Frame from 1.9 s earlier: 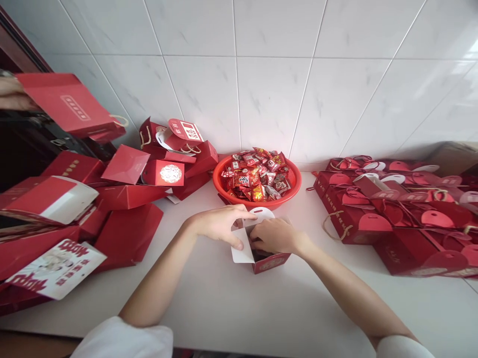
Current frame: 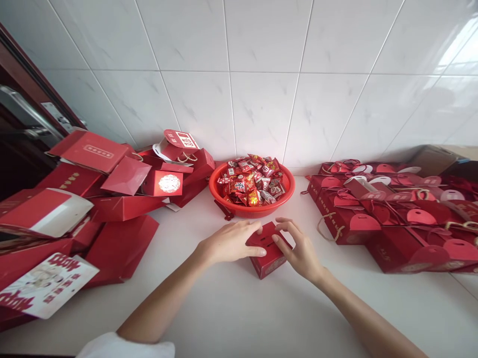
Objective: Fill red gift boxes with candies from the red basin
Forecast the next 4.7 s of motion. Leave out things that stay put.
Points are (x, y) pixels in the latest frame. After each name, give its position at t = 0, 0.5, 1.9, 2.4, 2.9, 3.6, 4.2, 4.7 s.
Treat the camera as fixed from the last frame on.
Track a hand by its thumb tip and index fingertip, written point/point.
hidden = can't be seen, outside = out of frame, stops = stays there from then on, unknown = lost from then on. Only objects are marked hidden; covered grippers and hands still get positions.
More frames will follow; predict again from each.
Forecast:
small red gift box: (268, 251) (272, 245) outside hidden hidden hidden hidden hidden
red double-happiness gift box with cord handle: (176, 146) (176, 146) (176, 146) (176, 146) (176, 146) (183, 138) (264, 234) (265, 245)
left hand: (266, 252)/(260, 240) (270, 247)/(268, 240) (260, 245)/(261, 231) (242, 227)/(243, 213) (171, 166)/(174, 157) (178, 131)/(177, 126) (250, 209)/(265, 222) (254, 233)/(262, 244)
right hand: (275, 235)/(275, 234) (267, 257)/(271, 237) outside unknown

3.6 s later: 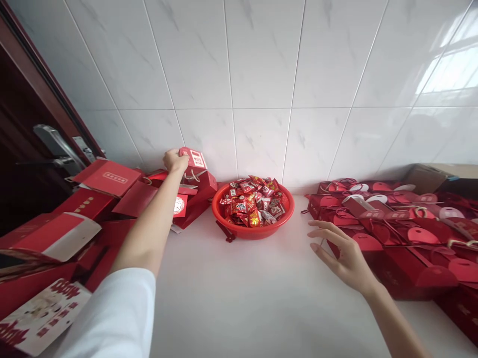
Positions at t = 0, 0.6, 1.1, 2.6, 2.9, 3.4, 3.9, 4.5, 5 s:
red double-happiness gift box with cord handle: (191, 164) (266, 255) (268, 267) (259, 277) stops
handful of wrapped candies: hidden hidden hidden hidden hidden (273, 190) (282, 186) (285, 187) (287, 186)
left hand: (187, 158)/(187, 153) (252, 230)/(266, 243) (256, 254)/(265, 267) (229, 274)/(248, 252) (243, 258)/(251, 251) (253, 195)/(258, 194) (265, 209)/(264, 206) (262, 217)/(274, 212) (263, 205)/(271, 200)
right hand: (313, 243)/(309, 239) (286, 202)/(286, 193) (270, 253)/(267, 226) (283, 266)/(275, 243) (274, 203)/(274, 200) (266, 192)/(270, 193) (279, 185)/(283, 189) (284, 186)/(283, 188) (286, 185)/(285, 187)

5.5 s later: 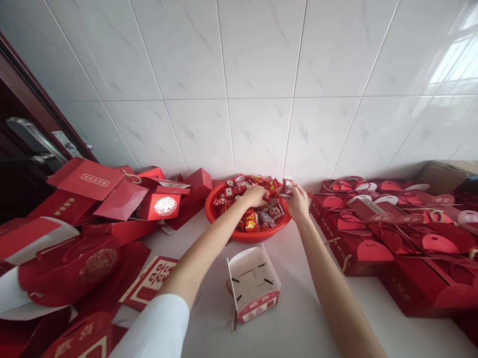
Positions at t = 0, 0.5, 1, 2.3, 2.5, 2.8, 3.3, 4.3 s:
handful of wrapped candies: (288, 187) (287, 188) (277, 189) (277, 194) (275, 193) (274, 193) (272, 193) (279, 193)
left hand: (264, 205)/(267, 202) (259, 188)/(256, 179) (264, 190)/(267, 181) (251, 207)/(249, 206) (248, 200)/(249, 203) (250, 191)/(253, 190) (249, 188)/(254, 187) (247, 208)/(258, 211)
right hand: (286, 185)/(287, 188) (286, 184)/(286, 188) (275, 187)/(276, 191) (273, 186)/(274, 187) (272, 186)/(270, 187) (272, 185)/(273, 187) (271, 186)/(271, 186) (278, 183)/(279, 185)

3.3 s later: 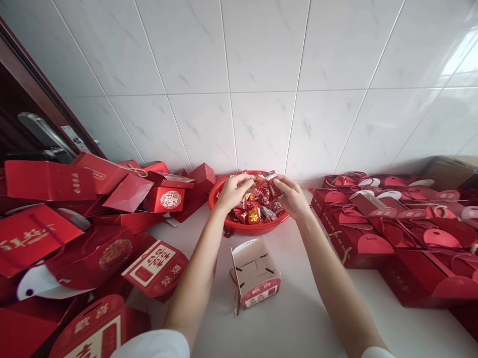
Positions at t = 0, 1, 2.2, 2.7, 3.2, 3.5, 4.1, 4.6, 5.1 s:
red double-happiness gift box with cord handle: (255, 275) (255, 275) (255, 275) (269, 266) (272, 269) (272, 266) (272, 263) (273, 263) (275, 266)
handful of wrapped candies: (274, 185) (281, 185) (253, 261) (253, 250) (264, 266) (269, 285) (269, 285) hidden hidden
left hand: (251, 182)/(257, 181) (250, 202)/(260, 205) (242, 259)/(241, 260) (245, 246)/(257, 245) (245, 248)/(264, 243) (247, 247)/(263, 236) (256, 256)/(268, 236) (258, 250)/(265, 236) (268, 251)/(264, 257)
right hand: (273, 179)/(273, 180) (280, 177)/(281, 179) (261, 230)/(261, 231) (259, 240)/(260, 246) (265, 251)/(250, 252) (276, 251)/(265, 249) (291, 282)/(286, 250) (292, 272)/(283, 257) (282, 255)/(281, 244)

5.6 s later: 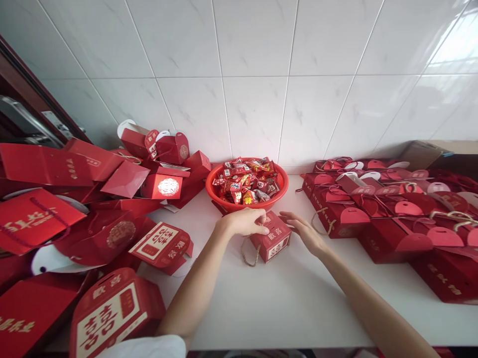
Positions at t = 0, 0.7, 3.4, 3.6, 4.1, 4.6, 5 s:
red double-happiness gift box: (162, 247) (162, 247) (162, 247) (162, 247) (172, 245) (249, 219) (258, 218)
left hand: (268, 233)/(262, 227) (266, 231)/(272, 226) (253, 206)/(260, 202) (219, 193)/(227, 189) (166, 182)/(169, 173) (242, 200)/(248, 193) (251, 209)/(260, 192)
right hand: (285, 219)/(277, 216) (286, 219)/(286, 220) unknown

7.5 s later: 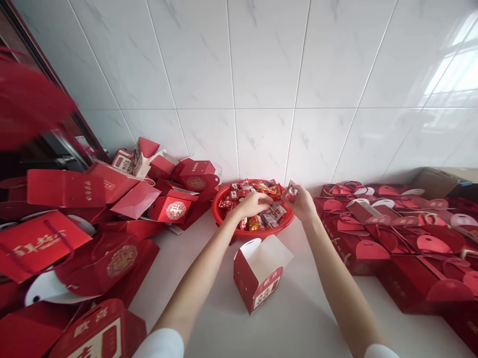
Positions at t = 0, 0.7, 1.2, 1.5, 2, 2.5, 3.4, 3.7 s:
handful of wrapped candies: (291, 192) (300, 194) (281, 194) (291, 189) (294, 188) (288, 189) (297, 193) (297, 193)
left hand: (268, 207)/(274, 204) (279, 218)/(279, 211) (275, 183)/(275, 192) (266, 221)/(276, 215) (278, 202)/(277, 206) (271, 191)/(273, 192) (267, 227)/(278, 228) (270, 230)/(274, 230)
right hand: (289, 184)/(291, 186) (298, 184)/(301, 183) (278, 193)/(279, 192) (292, 185)/(291, 185) (296, 184)/(295, 184) (291, 186)/(290, 186) (293, 185)/(294, 188) (293, 185)/(294, 189)

